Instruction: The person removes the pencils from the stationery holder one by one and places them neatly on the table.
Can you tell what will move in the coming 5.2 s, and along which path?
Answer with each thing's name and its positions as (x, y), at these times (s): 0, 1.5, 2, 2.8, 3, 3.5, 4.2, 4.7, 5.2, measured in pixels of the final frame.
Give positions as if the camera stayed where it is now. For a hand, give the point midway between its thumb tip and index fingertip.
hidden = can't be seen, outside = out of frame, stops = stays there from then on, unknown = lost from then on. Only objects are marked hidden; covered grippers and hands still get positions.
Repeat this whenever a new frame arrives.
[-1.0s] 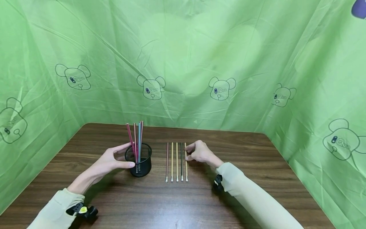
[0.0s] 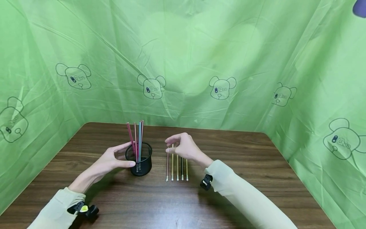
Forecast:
red pencil: (142, 141) (140, 142) (139, 142) (146, 137) (147, 135) (149, 128) (157, 125) (172, 130) (184, 138)
right hand: (164, 147) (136, 142) (135, 142) (141, 134) (142, 132) (145, 124) (154, 120) (169, 127) (181, 134)

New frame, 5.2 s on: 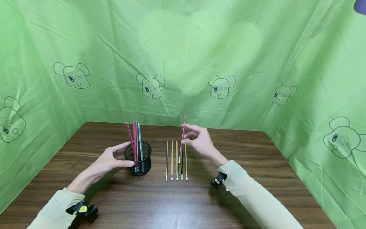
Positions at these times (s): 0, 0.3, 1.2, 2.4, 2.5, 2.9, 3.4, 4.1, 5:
red pencil: (183, 137) (187, 142) (192, 156) (191, 159) stops
right hand: (180, 134) (185, 138) (190, 152) (189, 156) (188, 156) (187, 157) (187, 158) (187, 157) (186, 153)

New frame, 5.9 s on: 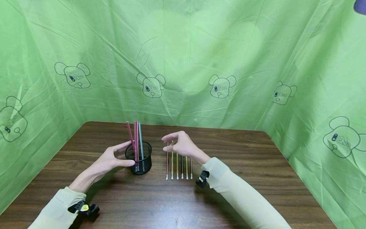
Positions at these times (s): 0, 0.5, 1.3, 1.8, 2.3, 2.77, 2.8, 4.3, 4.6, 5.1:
light blue pencil: (142, 145) (142, 145) (142, 145) (142, 145) (142, 146) (141, 144) (142, 143) (147, 128) (151, 126) (163, 130)
right hand: (161, 146) (150, 144) (141, 143) (138, 142) (137, 144) (136, 141) (136, 141) (144, 123) (147, 121) (160, 126)

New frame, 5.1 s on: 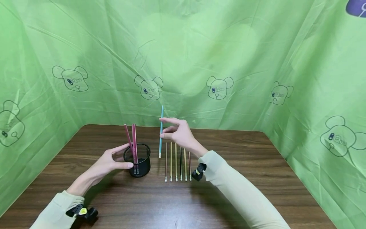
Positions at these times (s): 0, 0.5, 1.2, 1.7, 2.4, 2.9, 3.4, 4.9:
light blue pencil: (161, 132) (176, 138) (192, 147) (194, 156) (195, 159) (194, 159) (193, 160) (194, 156)
right hand: (158, 127) (172, 135) (190, 146) (193, 153) (193, 155) (192, 156) (192, 158) (193, 155)

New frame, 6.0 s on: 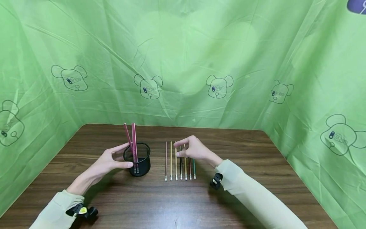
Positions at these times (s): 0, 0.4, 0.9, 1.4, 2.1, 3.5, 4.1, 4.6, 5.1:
pink patterned pencil: (136, 147) (136, 147) (136, 147) (136, 147) (136, 147) (138, 141) (144, 134) (148, 128) (151, 124)
right hand: (173, 151) (160, 147) (144, 143) (134, 144) (132, 145) (133, 140) (139, 132) (143, 126) (146, 122)

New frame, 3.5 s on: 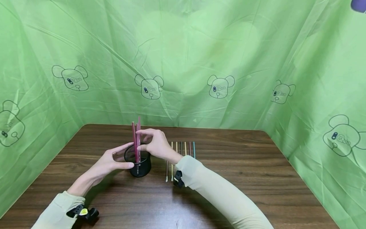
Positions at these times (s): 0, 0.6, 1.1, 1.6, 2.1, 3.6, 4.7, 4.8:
pink patterned pencil: (139, 141) (145, 134) (149, 128) (151, 125) (157, 126) (187, 145) (200, 156) (200, 156)
right hand: (134, 141) (140, 132) (144, 126) (147, 122) (153, 124) (184, 143) (198, 154) (198, 155)

